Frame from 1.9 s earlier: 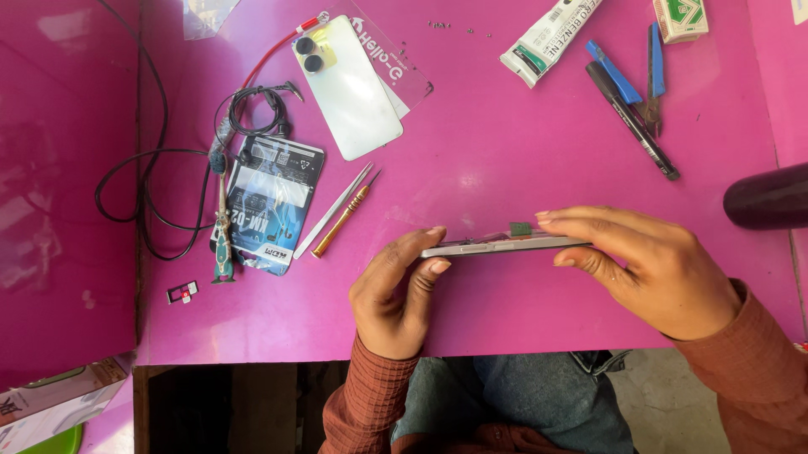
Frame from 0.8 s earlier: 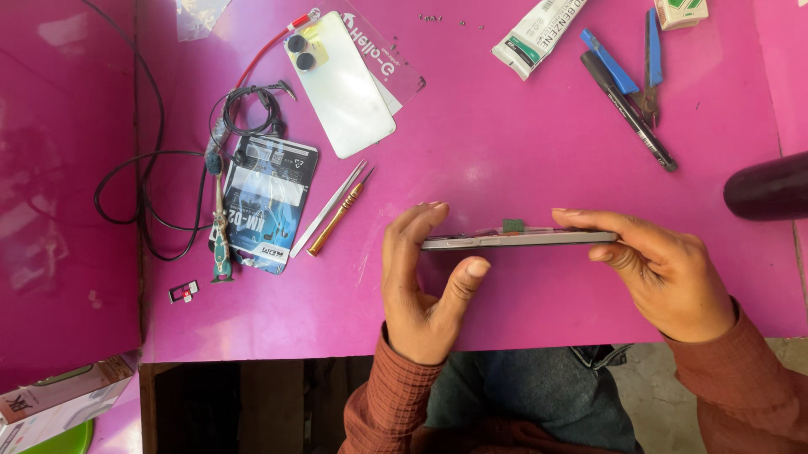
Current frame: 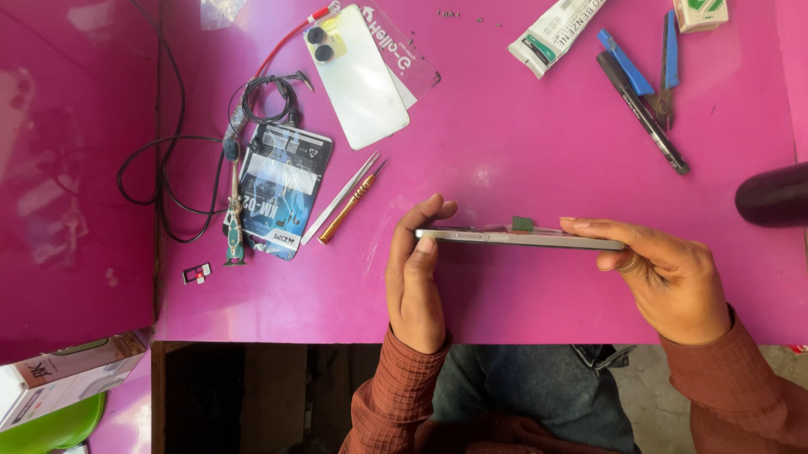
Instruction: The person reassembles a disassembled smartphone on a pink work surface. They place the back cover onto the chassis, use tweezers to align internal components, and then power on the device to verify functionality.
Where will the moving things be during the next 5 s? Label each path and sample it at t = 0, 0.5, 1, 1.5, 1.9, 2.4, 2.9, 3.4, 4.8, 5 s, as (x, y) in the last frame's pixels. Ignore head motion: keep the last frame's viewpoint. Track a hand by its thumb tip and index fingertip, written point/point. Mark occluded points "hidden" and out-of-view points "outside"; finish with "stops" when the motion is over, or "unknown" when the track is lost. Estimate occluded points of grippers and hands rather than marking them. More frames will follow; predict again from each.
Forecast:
smartphone with cracked screen and open back: (519, 238) (519, 239) (518, 240) (512, 243) (515, 241) (540, 227) (554, 232) (540, 271) (577, 277) (510, 233)
left hand: (428, 240)/(437, 201) (481, 235)/(473, 229) (467, 207)/(456, 210) (471, 247)/(468, 239) (476, 238)/(465, 223) (534, 233)/(523, 209) (490, 252)/(487, 220) (519, 295)/(513, 240) (544, 309)/(521, 279) (487, 272)/(480, 259)
right hand: (604, 252)/(583, 224) (595, 254)/(580, 223) (593, 255)/(577, 221) (600, 248)/(575, 225) (595, 248)/(569, 224) (586, 230)/(576, 213) (610, 259)/(594, 208) (577, 291)/(567, 244) (586, 266)/(578, 248) (494, 245)/(485, 229)

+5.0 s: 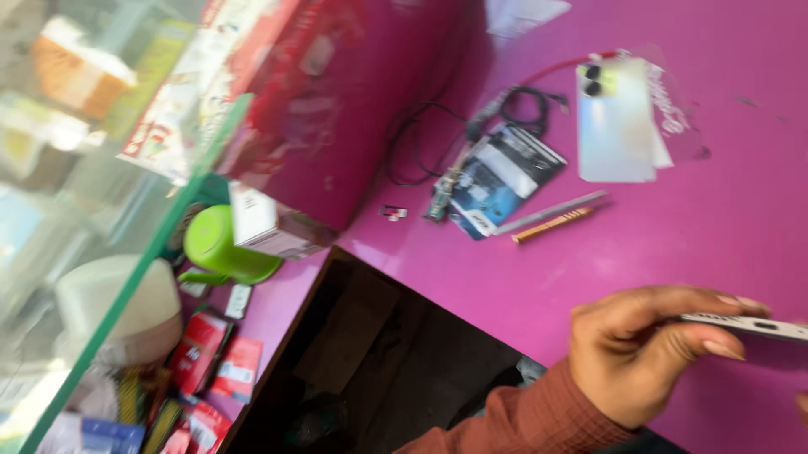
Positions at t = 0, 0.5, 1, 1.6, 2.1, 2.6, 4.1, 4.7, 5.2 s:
smartphone with cracked screen and open back: (752, 327) (729, 352) (751, 351) (747, 340) (742, 341) (724, 309) (690, 310) (671, 305) (677, 307)
left hand: (723, 347)/(714, 332) (693, 374)/(702, 327) (700, 349)/(709, 320) (695, 347)/(701, 316) (694, 344)/(698, 312) (679, 315)/(685, 284) (656, 342)/(666, 310) (629, 325)/(654, 314) (628, 323)/(652, 314)
right hand: (706, 327)/(706, 309) (697, 307)/(692, 290) (771, 375)/outside outside outside outside (727, 344)/(746, 325) (725, 343)/(736, 329) (723, 355)/(740, 345)

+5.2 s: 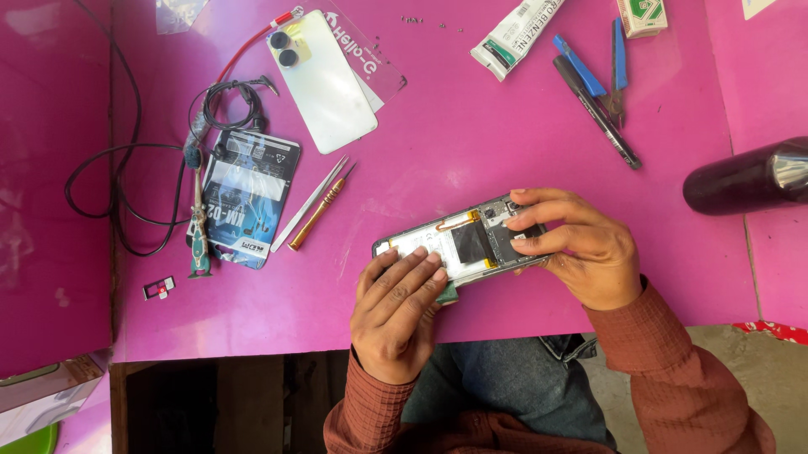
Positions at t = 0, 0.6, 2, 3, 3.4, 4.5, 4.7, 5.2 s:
smartphone with cracked screen and open back: (463, 245) (448, 233) (419, 189) (421, 141) stops
left hand: (435, 285)/(445, 269) (459, 293)/(453, 266) (368, 200)/(435, 154) (423, 203)/(384, 121) (427, 209)/(379, 116) (411, 200)/(378, 121) stops
right hand: (519, 262)/(521, 251) (513, 229)/(514, 201) (527, 224)/(521, 185) (472, 149)/(433, 130) (473, 148)/(434, 132) (476, 151)/(433, 137) (475, 152)/(441, 145) (476, 151)/(436, 137)

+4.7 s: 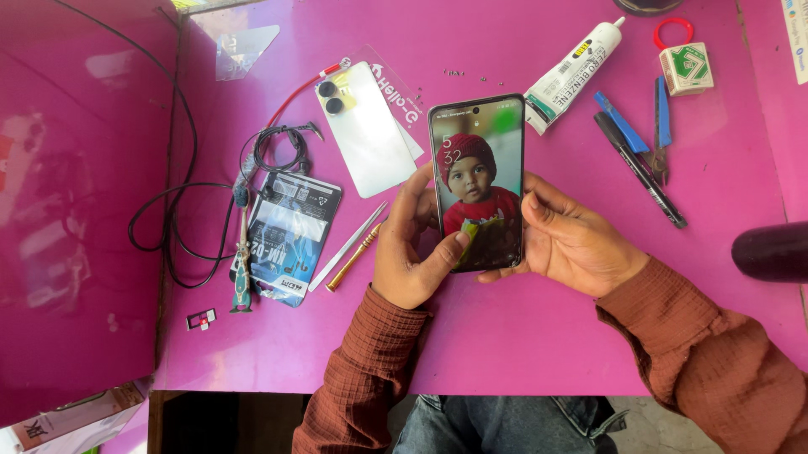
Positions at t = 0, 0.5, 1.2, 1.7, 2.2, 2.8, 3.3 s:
smartphone with cracked screen and open back: (478, 185) (478, 186) (474, 189) (464, 193) (472, 184) (479, 183) (478, 192)
left hand: (462, 237)/(434, 162) (467, 240)/(436, 160) (446, 210)/(439, 179) (477, 213)/(437, 176) (491, 243)/(430, 158) (444, 222)/(453, 176) (424, 201)/(445, 182)
right hand: (529, 195)/(492, 185) (532, 195)/(488, 178) (527, 198)/(481, 190) (513, 210)/(471, 198) (518, 201)/(477, 183) (531, 196)/(487, 181) (536, 211)/(514, 208)

